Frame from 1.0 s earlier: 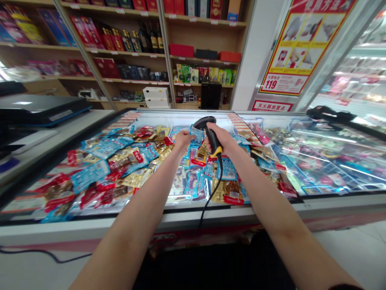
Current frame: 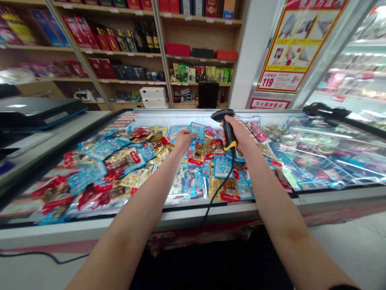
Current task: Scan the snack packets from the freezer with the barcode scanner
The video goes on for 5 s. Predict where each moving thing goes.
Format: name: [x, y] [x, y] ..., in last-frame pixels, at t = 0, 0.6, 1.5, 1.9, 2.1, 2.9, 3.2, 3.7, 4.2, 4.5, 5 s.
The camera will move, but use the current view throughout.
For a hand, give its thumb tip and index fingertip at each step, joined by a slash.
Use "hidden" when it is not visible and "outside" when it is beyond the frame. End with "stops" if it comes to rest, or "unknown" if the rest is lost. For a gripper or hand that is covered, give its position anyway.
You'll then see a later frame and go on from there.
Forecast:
black and yellow barcode scanner: [228, 127] [233, 130] [187, 144] [191, 145] [192, 145] [198, 146] [197, 146] [198, 146] [199, 146] [202, 145] [206, 141]
small blue snack packet: [197, 132] [205, 144] hidden hidden hidden hidden hidden hidden hidden hidden hidden
gold snack packet with red top: hidden hidden [166, 150] [174, 148] [171, 147] [178, 139] stops
left hand: [201, 133]/[193, 133] [199, 142]/[199, 138] [174, 158]/[160, 150] [176, 161]/[169, 151] [171, 153]/[165, 146] [177, 140]/[174, 140] [178, 140]/[174, 141] [178, 140]/[174, 140] [180, 140]/[177, 139] [177, 138]/[173, 138] [178, 138]/[173, 137]
right hand: [225, 116]/[222, 125] [230, 120]/[228, 128] [181, 136]/[183, 146] [185, 137]/[186, 147] [186, 137]/[187, 148] [191, 140]/[197, 152] [190, 141]/[196, 153] [190, 141]/[195, 151] [190, 139]/[199, 151] [190, 140]/[199, 151] [197, 134]/[203, 145]

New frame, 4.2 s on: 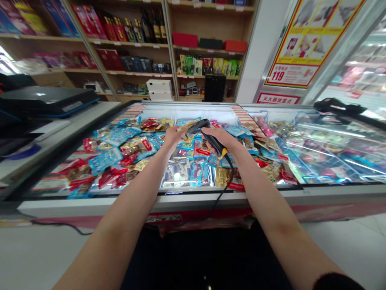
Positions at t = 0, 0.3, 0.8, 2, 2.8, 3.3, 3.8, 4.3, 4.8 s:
black and yellow barcode scanner: [208, 135] [211, 135] [215, 131] [231, 126] [202, 135] [202, 136] [201, 136] [201, 136] [233, 127]
gold snack packet with red top: [188, 128] [186, 127] [187, 128] [214, 135] stops
small red and brown snack packet: hidden hidden hidden [181, 130] [180, 132] [176, 124] [175, 124] [176, 124] [196, 125]
left hand: [188, 130]/[185, 130] [185, 129]/[182, 128] [186, 128]/[181, 128] [182, 133]/[182, 132] [182, 137]/[177, 138] [180, 129]/[175, 131] [178, 128]/[174, 131] [179, 129]/[175, 131] [198, 128]/[194, 131]
right hand: [199, 128]/[208, 140] [200, 129]/[208, 140] [206, 124]/[212, 135] [226, 116]/[226, 126] [196, 129]/[199, 137] [195, 129]/[198, 138] [195, 128]/[198, 139] [194, 128]/[199, 140] [227, 118]/[228, 128]

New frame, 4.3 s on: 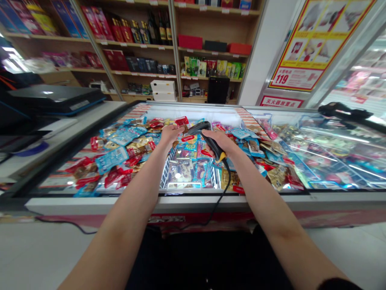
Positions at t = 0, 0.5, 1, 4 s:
black and yellow barcode scanner: [207, 138] [239, 130] [250, 131] [207, 139]
small red and brown snack packet: [181, 125] [202, 126] [220, 134] hidden
left hand: [184, 130]/[180, 132] [204, 130]/[200, 132] [218, 134]/[216, 132] unknown
right hand: [200, 130]/[205, 142] [233, 120]/[234, 130] [245, 120]/[244, 130] [200, 131]/[205, 143]

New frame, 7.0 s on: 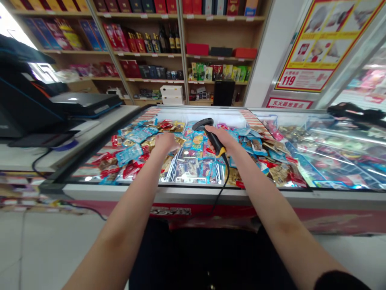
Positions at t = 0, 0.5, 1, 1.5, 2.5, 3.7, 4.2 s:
black and yellow barcode scanner: [210, 135] [210, 137] [208, 139] [207, 141] [208, 141] [220, 136] [241, 135]
gold snack packet: [177, 142] [188, 142] [193, 138] [191, 131] [191, 134] [195, 136] [215, 151]
left hand: [179, 147]/[175, 140] [184, 150]/[182, 138] [188, 138]/[188, 135] [187, 135]/[187, 132] [188, 134]/[187, 132] [193, 137]/[189, 133] [210, 152]/[207, 149]
right hand: [205, 126]/[206, 136] [204, 130]/[205, 138] [203, 131]/[205, 140] [201, 134]/[203, 142] [201, 135]/[204, 143] [214, 129]/[215, 139] [237, 125]/[235, 135]

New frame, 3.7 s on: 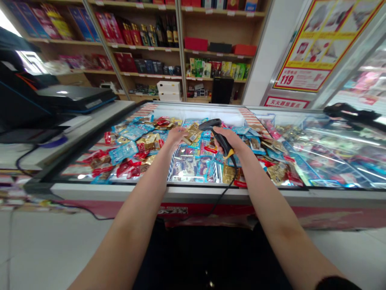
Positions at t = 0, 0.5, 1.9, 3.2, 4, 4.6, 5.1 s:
black and yellow barcode scanner: [218, 135] [240, 134] [210, 136] [220, 131] stops
gold snack packet: [192, 134] [213, 149] [211, 163] stops
left hand: [190, 135]/[186, 131] [208, 151]/[205, 148] [158, 149]/[157, 142] [195, 132]/[192, 130] [195, 132]/[192, 130] [192, 130]/[189, 127] [192, 130]/[189, 127]
right hand: [212, 127]/[213, 137] [236, 123]/[234, 133] [203, 126]/[204, 136] [216, 120]/[214, 130] stops

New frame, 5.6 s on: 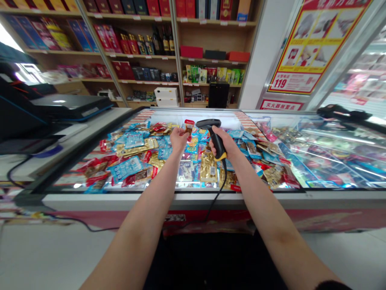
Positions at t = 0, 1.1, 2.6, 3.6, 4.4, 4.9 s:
black and yellow barcode scanner: [215, 135] [233, 134] [204, 140] [207, 137] [208, 137] [228, 132]
small red and brown snack packet: [188, 128] [210, 153] [213, 168] stops
light blue snack packet: hidden hidden [177, 147] [187, 136] [186, 134] [200, 140]
left hand: [188, 134]/[183, 132] [209, 144]/[204, 131] [177, 148]/[173, 146] [184, 136]/[183, 136] [184, 135]/[182, 135] [198, 138]/[195, 137]
right hand: [211, 123]/[209, 135] [231, 123]/[227, 133] [198, 129]/[199, 140] [203, 125]/[201, 137] [205, 122]/[202, 135] [225, 119]/[222, 130]

